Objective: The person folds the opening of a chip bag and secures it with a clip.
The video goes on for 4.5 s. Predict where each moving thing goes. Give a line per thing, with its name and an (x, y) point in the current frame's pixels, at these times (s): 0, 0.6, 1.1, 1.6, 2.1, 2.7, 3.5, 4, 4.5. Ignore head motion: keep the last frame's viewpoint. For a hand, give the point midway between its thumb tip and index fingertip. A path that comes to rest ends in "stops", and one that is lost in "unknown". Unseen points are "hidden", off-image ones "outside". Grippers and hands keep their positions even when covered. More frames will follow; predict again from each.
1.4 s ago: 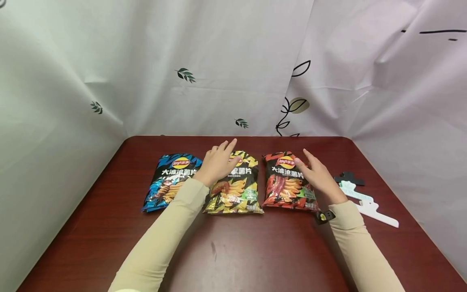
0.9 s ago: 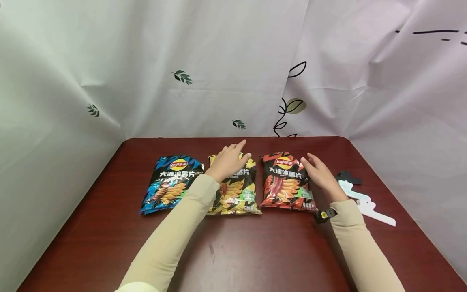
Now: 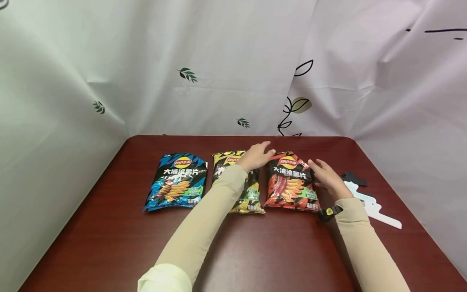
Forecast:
red chip bag: (291, 182) (291, 182) (291, 182) (291, 182) (293, 180) (296, 178) (299, 178) (297, 181) (286, 184)
left hand: (271, 146) (278, 147) (280, 154) (279, 157) (280, 152) (281, 147) (284, 144) (280, 145) (270, 148)
right hand: (313, 159) (312, 164) (307, 168) (306, 170) (309, 168) (312, 164) (316, 164) (312, 166) (301, 168)

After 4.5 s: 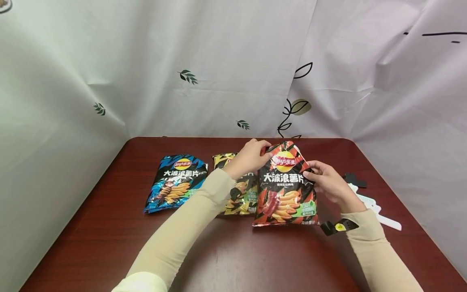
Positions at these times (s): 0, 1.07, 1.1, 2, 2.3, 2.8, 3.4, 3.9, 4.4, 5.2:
red chip bag: (286, 185) (264, 190) (264, 190) (260, 196) (260, 197) (260, 199) (259, 203) (259, 205) stops
left hand: (270, 150) (249, 156) (249, 156) (242, 159) (243, 159) (253, 158) (258, 159) (257, 161) stops
right hand: (301, 170) (280, 174) (280, 174) (275, 177) (275, 178) (274, 179) (274, 181) (276, 183) stops

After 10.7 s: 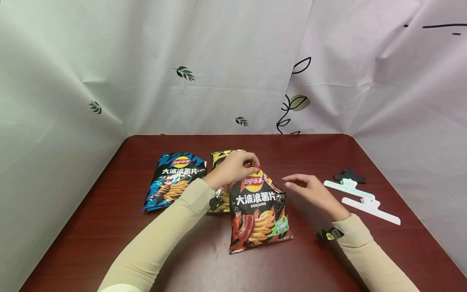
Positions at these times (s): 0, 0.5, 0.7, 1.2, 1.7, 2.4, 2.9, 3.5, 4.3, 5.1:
right hand: (282, 184) (297, 179) (304, 177) (316, 175) (328, 176) (345, 181) stops

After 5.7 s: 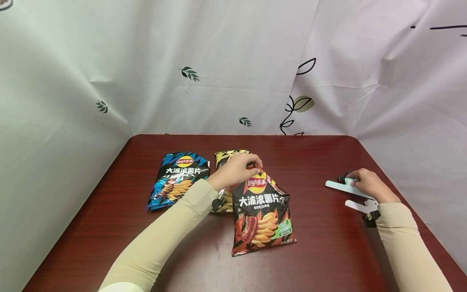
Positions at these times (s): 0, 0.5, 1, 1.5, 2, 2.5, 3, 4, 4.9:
pale mint bag clip: (350, 188) (345, 185) (337, 181) (324, 178) (314, 174) (305, 174) (299, 177) (289, 181) (285, 184)
right hand: (350, 183) (345, 178) (337, 175) (324, 170) (316, 165) (306, 166) (301, 168) (290, 172) (285, 175)

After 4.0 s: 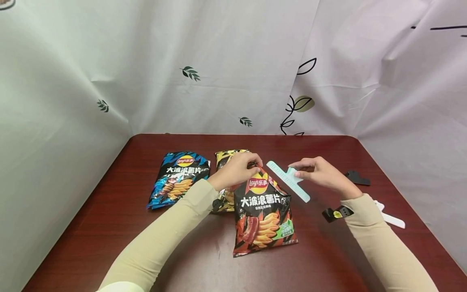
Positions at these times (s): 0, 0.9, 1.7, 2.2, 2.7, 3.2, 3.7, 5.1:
pale mint bag clip: (289, 180) (285, 183) (285, 185) (283, 186) (280, 187) stops
right hand: (291, 172) (285, 175) (285, 176) (283, 177) (280, 178) stops

